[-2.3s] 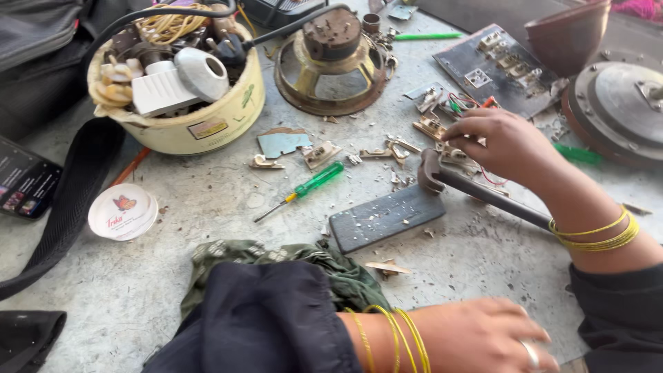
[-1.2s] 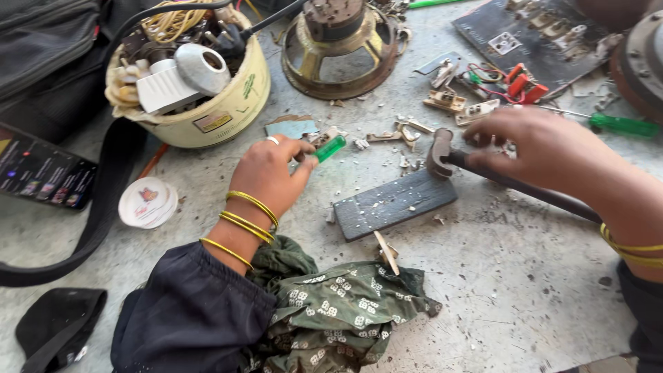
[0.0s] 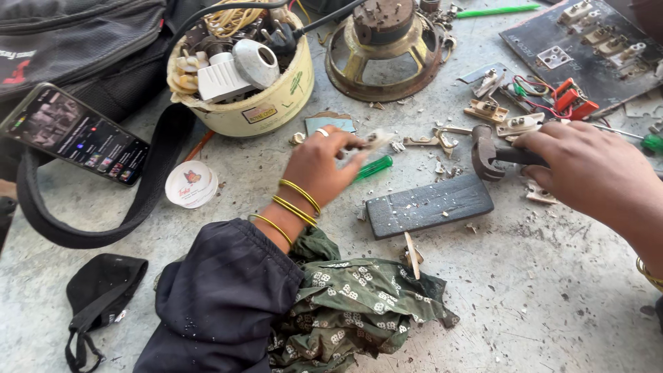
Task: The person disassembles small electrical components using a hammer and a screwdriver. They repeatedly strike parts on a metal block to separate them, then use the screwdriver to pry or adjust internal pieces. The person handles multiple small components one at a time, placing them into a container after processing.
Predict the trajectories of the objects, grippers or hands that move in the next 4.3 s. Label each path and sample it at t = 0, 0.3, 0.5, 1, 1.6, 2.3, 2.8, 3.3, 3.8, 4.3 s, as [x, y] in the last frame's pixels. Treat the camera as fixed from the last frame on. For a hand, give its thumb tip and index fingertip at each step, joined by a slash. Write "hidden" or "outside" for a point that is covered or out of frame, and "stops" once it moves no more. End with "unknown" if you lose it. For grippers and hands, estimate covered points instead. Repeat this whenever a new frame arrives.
claw hammer: [530, 159] [530, 157] [532, 158] [531, 160] [533, 157] [556, 163] stops
beige rectangular switch piece: [373, 142] [441, 186] stops
small narrow beige switch fragment: [298, 139] [298, 139] [313, 143] [334, 148] stops
left hand: [365, 155]/[361, 147] [416, 201]/[416, 168] [319, 141]/[337, 118] [324, 145]/[328, 113] [310, 125]/[324, 99] [326, 86]/[325, 84] [359, 45]/[357, 43] [367, 19]/[370, 10] [377, 36]/[378, 25] [371, 14]/[373, 5]

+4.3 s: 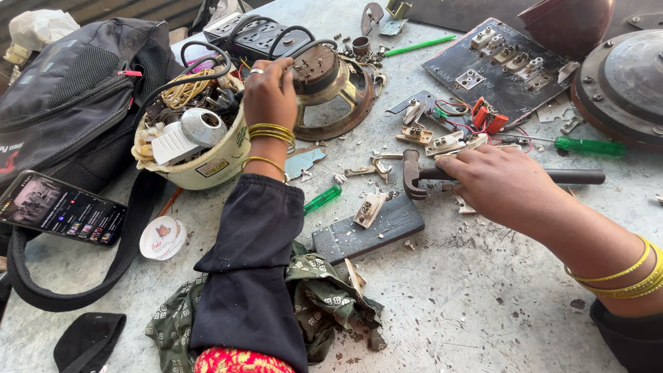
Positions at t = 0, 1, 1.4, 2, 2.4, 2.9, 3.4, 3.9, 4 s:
claw hammer: [468, 175] [441, 203] [440, 208] [458, 184] [462, 198] [465, 192] [446, 189] [423, 221] [399, 218]
green patterned cloth: [306, 303] [275, 367] outside stops
beige rectangular switch piece: [371, 209] [371, 221] [365, 218] [370, 221] [350, 227] [315, 205] stops
beige switch piece with metal terminal: [354, 276] [354, 276] [354, 276] [354, 279] [349, 263] [343, 241] [358, 235] stops
left hand: [289, 71]/[289, 63] [363, 239]/[357, 217] [358, 238]/[352, 214] [354, 297]/[344, 276] [342, 237]/[332, 237] [339, 228]/[322, 229] [348, 243]/[343, 228] [346, 242]/[337, 208] [345, 243]/[336, 207]
right hand: [455, 190]/[439, 158] [430, 221]/[413, 182] [438, 227]/[419, 188] [458, 199]/[443, 166] [404, 255]/[368, 232] [465, 209]/[465, 175] [452, 211]/[441, 173] [433, 240]/[403, 198] [426, 235]/[396, 201]

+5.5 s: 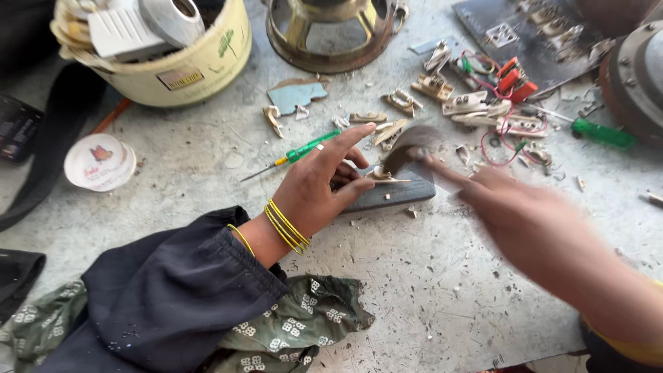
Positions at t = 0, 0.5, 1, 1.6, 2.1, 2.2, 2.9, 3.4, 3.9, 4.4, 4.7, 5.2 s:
claw hammer: [456, 181] [450, 179] [491, 160] [490, 163] [457, 184] [476, 183] [479, 182] [498, 161] [466, 177] [471, 180] [469, 164] [483, 154]
beige switch piece with metal terminal: [382, 176] [383, 178] [381, 185] [380, 185] [381, 188] [379, 188] [377, 185] [380, 183] [376, 175] [381, 178] [379, 178] [407, 180]
left hand: [368, 188]/[367, 127] [370, 190]/[370, 120] [369, 193]/[381, 176] [369, 192]/[373, 175] [367, 190]/[370, 155] [367, 185]/[372, 149] [366, 183]/[369, 146] [365, 185]/[368, 146] [366, 179]/[368, 136] [366, 188]/[367, 145] [360, 186]/[364, 145] [363, 183]/[366, 163]
right hand: [466, 198]/[454, 194] [455, 202]/[425, 157] [467, 177]/[451, 125] [481, 194]/[463, 142] [458, 212]/[451, 202] [475, 206]/[461, 182] [479, 207]/[455, 161] [464, 201]/[441, 160] [462, 201]/[437, 165] [469, 210]/[455, 181] [466, 193]/[455, 157] [480, 167]/[476, 121]

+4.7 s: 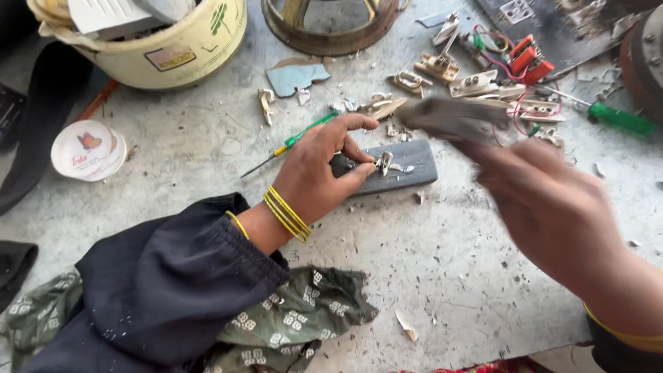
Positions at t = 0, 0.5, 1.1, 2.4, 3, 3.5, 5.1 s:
claw hammer: [492, 150] [501, 135] [543, 221] stops
beige switch piece with metal terminal: [384, 163] [418, 162] stops
left hand: [365, 171]/[370, 127] [369, 168]/[373, 146] [390, 284]/[405, 247] [436, 220]/[454, 198] [452, 226]/[460, 238] [430, 211]/[426, 129] outside
right hand: [478, 180]/[469, 141] [494, 152]/[491, 103] [518, 111]/[531, 54] [219, 67]/[214, 83] [323, 90]/[310, 101] [504, 69]/[503, 30] [493, 39]/[466, 27]

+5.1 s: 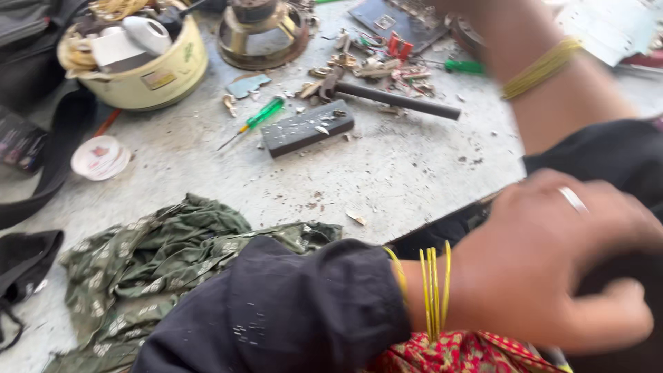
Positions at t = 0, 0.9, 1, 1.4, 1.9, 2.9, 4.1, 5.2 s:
claw hammer: [383, 97] [383, 97] [383, 97] [383, 97] [383, 97] [377, 64] [359, 89] [370, 82]
dark rectangular metal block: [308, 127] [317, 117] [319, 118] [278, 60] [303, 81] [323, 133] stops
green patterned cloth: [181, 264] [234, 246] [219, 251] [242, 192] [250, 199] [269, 224] stops
beige switch piece with metal terminal: [338, 113] [338, 113] [338, 113] [308, 37] [331, 63] [323, 134] [321, 143] [337, 141]
left hand: [612, 311]/[624, 257] [307, 147]/[292, 108] [311, 145]/[296, 105] [276, 100]/[243, 57] [293, 121]/[268, 81] [322, 131]/[314, 115] [311, 135]/[305, 130] [329, 138]/[327, 123]
right hand: outside [290, 278]/[268, 244] [259, 318]/[225, 273] [309, 184]/[289, 172] [288, 236]/[265, 209] [372, 89]/[361, 61] [372, 116]/[356, 98] [375, 105]/[363, 94]

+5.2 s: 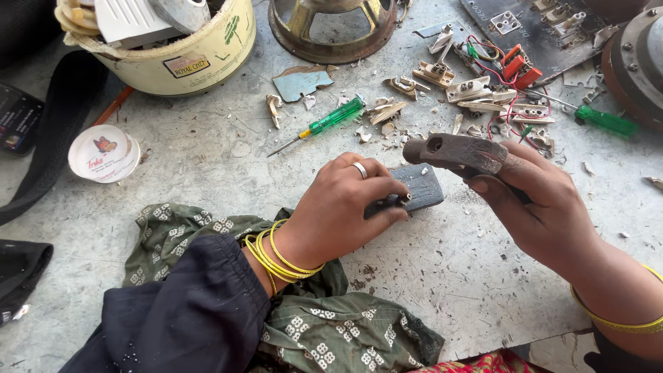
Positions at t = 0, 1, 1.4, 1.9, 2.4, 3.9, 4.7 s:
claw hammer: [495, 176] [506, 152] [510, 136] [540, 121] [543, 123] [500, 199] [509, 161]
dark rectangular metal block: [388, 195] [388, 195] [388, 195] [433, 223] [380, 135] [412, 197] [412, 197]
left hand: [401, 214]/[403, 193] [417, 182]/[423, 176] [383, 198]/[379, 153] [415, 271]/[400, 217] [377, 183]/[357, 122] [371, 204]/[397, 131] [387, 193]/[405, 164]
right hand: [477, 183]/[463, 163] [489, 163]/[481, 134] [508, 146]/[499, 125] [544, 127]/[539, 94] [548, 129]/[544, 96] [484, 207]/[489, 204] [492, 175]/[482, 150]

